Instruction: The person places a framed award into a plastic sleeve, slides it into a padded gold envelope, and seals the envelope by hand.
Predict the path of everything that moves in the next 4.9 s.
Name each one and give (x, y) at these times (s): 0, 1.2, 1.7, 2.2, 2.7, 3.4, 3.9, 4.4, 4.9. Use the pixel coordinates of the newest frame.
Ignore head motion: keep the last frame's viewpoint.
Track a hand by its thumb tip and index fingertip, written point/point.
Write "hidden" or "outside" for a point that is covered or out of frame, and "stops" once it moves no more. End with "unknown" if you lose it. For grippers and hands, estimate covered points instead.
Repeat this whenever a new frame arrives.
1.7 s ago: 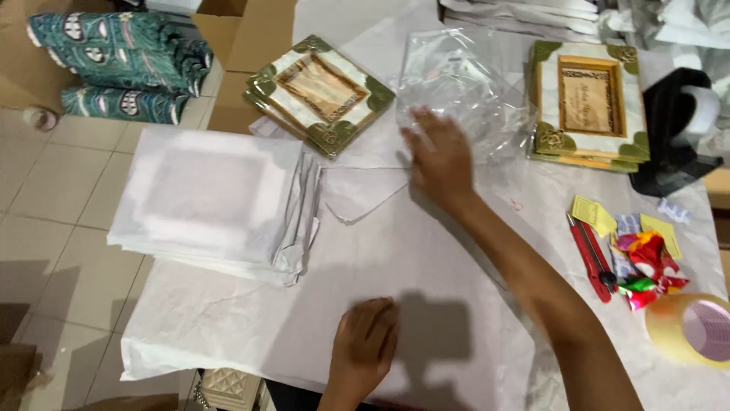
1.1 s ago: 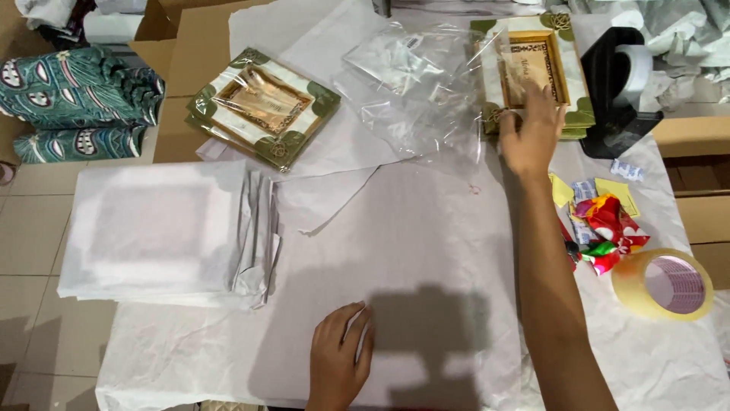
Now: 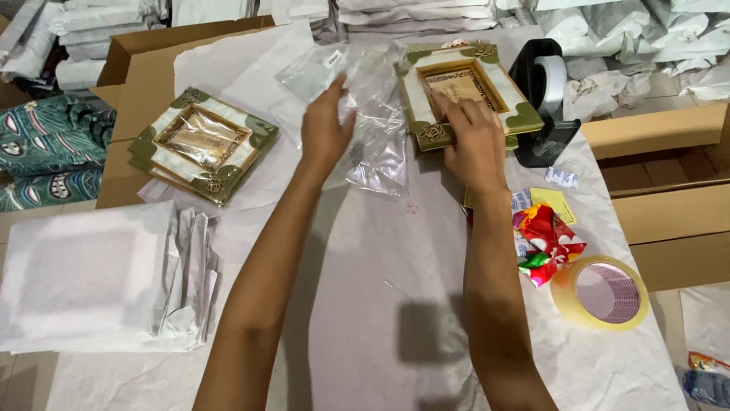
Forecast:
green and white photo frame: (465, 91) (363, 105) (390, 262) (425, 317) stops
clear plastic sleeve with barcode: (348, 114) (309, 277) (300, 285) (301, 289) (298, 284) (290, 293) (297, 293) (301, 302) (298, 318)
left hand: (355, 111)/(341, 70) (272, 377)/(272, 352) (278, 380)/(255, 351) (302, 380)/(260, 347) (302, 377)/(255, 339) (240, 406)/(242, 364) (276, 385)/(270, 407) (235, 402)/(231, 385) (296, 348)/(307, 406)
right hand: (462, 143)/(438, 92) (426, 163)/(382, 121) (397, 311)/(393, 303) (423, 377)/(402, 346) (374, 399)/(383, 347) (350, 376)/(337, 341) (337, 372)/(330, 352) (357, 370)/(351, 342) outside

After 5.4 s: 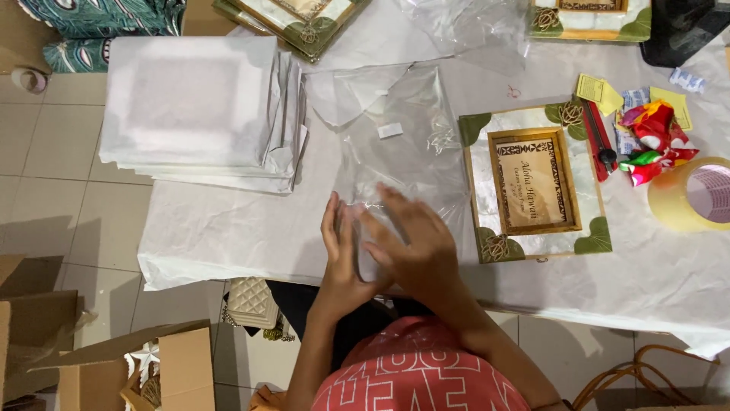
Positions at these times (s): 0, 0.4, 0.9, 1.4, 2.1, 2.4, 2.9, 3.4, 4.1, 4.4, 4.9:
green and white photo frame: (534, 182) (534, 182) (534, 182) (534, 182) (533, 181) (527, 184) (531, 191) (597, 252) (500, 317) (512, 288) (506, 275)
clear plastic sleeve with barcode: (405, 160) (404, 157) (405, 160) (408, 157) (410, 150) (408, 152) (409, 154) (424, 142) (443, 144) (433, 147) (430, 140)
left hand: (394, 267)/(347, 203) (364, 236)/(374, 218) (373, 240)/(390, 238) (385, 254)/(407, 264) (379, 240)/(406, 232) (377, 239)/(404, 230) (381, 238)/(408, 228) (398, 228)/(430, 212) (430, 229)/(456, 211) (411, 233)/(445, 219) (396, 235)/(437, 223)
right hand: (361, 235)/(357, 210) (448, 218)/(450, 198) (461, 214)/(468, 198) (473, 211)/(472, 201) (553, 230)/(611, 215) (553, 235)/(594, 229) (570, 240)/(590, 246) (681, 302)/(687, 277) (568, 290)/(544, 261) (588, 275)/(566, 248) (580, 273)/(567, 246)

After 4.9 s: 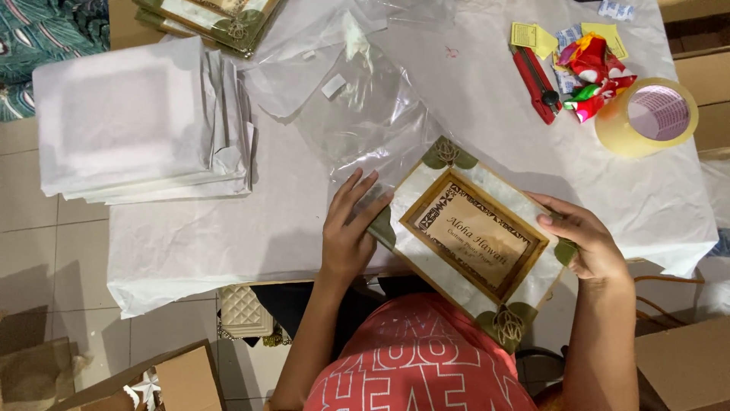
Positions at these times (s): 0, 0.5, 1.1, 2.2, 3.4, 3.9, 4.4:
green and white photo frame: (472, 234) (469, 218) (450, 214) (422, 159) (431, 163) (431, 163) (424, 161)
clear plastic sleeve with barcode: (367, 114) (367, 112) (372, 109) (428, 48) (444, 49) (434, 50) (422, 56)
left hand: (356, 215)/(389, 194) (373, 208)/(382, 199) (364, 189)/(364, 178) (350, 133)/(340, 103) (363, 171)/(362, 154) (368, 180)/(356, 186) (367, 183)/(355, 182)
right hand: (539, 218)/(526, 195) (537, 214)/(526, 188) (520, 221)/(512, 187) (514, 73)/(496, 50) (513, 149)/(500, 150) (513, 162)/(501, 155) (505, 167)/(490, 154)

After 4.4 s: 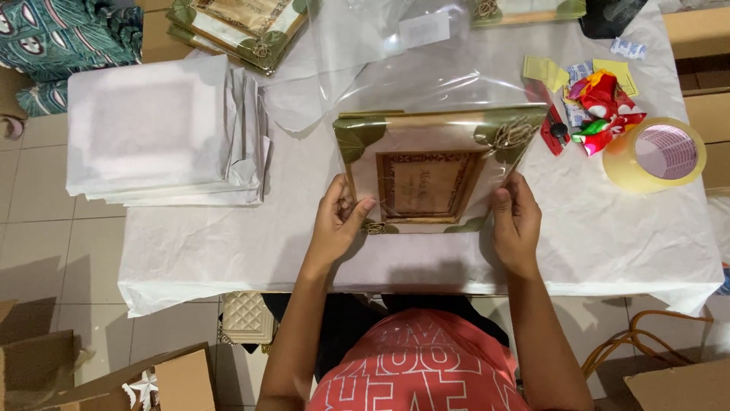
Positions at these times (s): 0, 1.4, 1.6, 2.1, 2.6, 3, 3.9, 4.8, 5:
green and white photo frame: (428, 180) (417, 174) (412, 162) (417, 178) stops
clear plastic sleeve with barcode: (431, 80) (424, 72) (417, 70) (416, 95) (422, 103) (426, 103) stops
left hand: (371, 198)/(360, 197) (326, 147)/(330, 119) (322, 123)/(343, 106) (329, 161)/(347, 153) (329, 167)/(349, 152) (331, 172)/(346, 154) (338, 182)/(346, 175) (321, 185)/(341, 129) (318, 148)/(342, 130)
right hand: (507, 191)/(493, 178) (487, 130)/(492, 110) (487, 130)/(494, 106) (497, 163)/(496, 145) (516, 173)/(489, 150) (511, 178)/(487, 163) (499, 193)/(496, 167) (522, 148)/(502, 96) (525, 150)/(499, 111)

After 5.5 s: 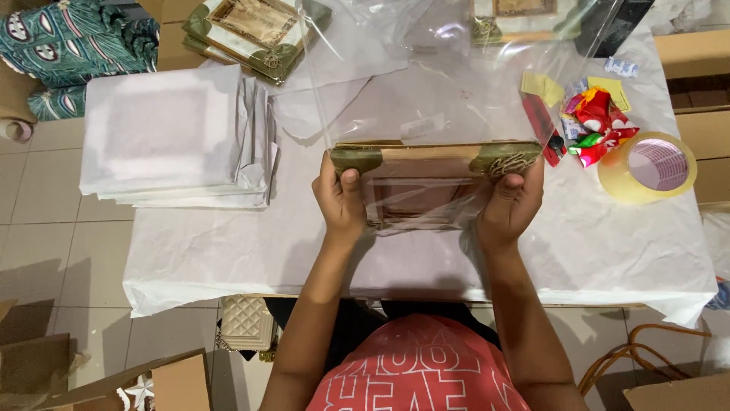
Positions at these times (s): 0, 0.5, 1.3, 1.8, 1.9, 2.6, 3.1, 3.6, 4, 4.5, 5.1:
green and white photo frame: (427, 192) (426, 185) (425, 185) (424, 188) (424, 188) (414, 179) (412, 176) (410, 174) (407, 170) (403, 170) (400, 168)
clear plastic sleeve with barcode: (439, 126) (435, 123) (417, 165) (416, 167) (416, 166) (407, 158) (406, 154) (402, 152) (400, 148) (395, 152) (392, 150)
left hand: (344, 165)/(360, 167) (346, 161)/(361, 161) (359, 141)/(372, 155) (440, 200)/(406, 160) (463, 245)/(448, 182) (452, 245)/(446, 189) (415, 256)/(419, 233) (406, 246)/(414, 232) (409, 246)/(414, 229) (389, 247)/(377, 221) (382, 244)/(377, 228)
right hand: (524, 178)/(503, 145) (516, 173)/(493, 146) (474, 263)/(464, 251) (469, 277)/(463, 255) (467, 281)/(462, 257) (460, 273)/(457, 247) (465, 265)/(461, 244) (437, 277)/(440, 247) (433, 273)/(439, 242) (419, 257)/(416, 236) (404, 230)/(402, 223)

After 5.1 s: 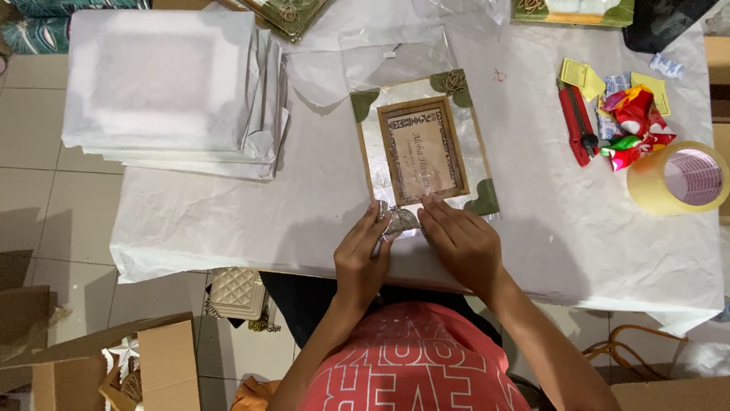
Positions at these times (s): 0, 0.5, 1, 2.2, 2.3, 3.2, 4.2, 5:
green and white photo frame: (423, 152) (423, 148) (423, 148) (421, 140) (419, 141) (417, 125) (418, 125) (414, 116)
clear plastic sleeve with barcode: (416, 131) (417, 133) (419, 138) (419, 139) stops
left hand: (393, 231)/(390, 215) (394, 227)/(384, 209) (387, 227)/(395, 215) (400, 227)/(416, 209) (400, 227)/(416, 209) (400, 235)/(415, 210) stops
right hand: (420, 220)/(419, 212) (424, 219)/(418, 203) (423, 221)/(417, 208) (409, 250)/(414, 225) (411, 247)/(415, 224) (402, 246)/(411, 222) (408, 245)/(405, 228) (412, 233)/(417, 199)

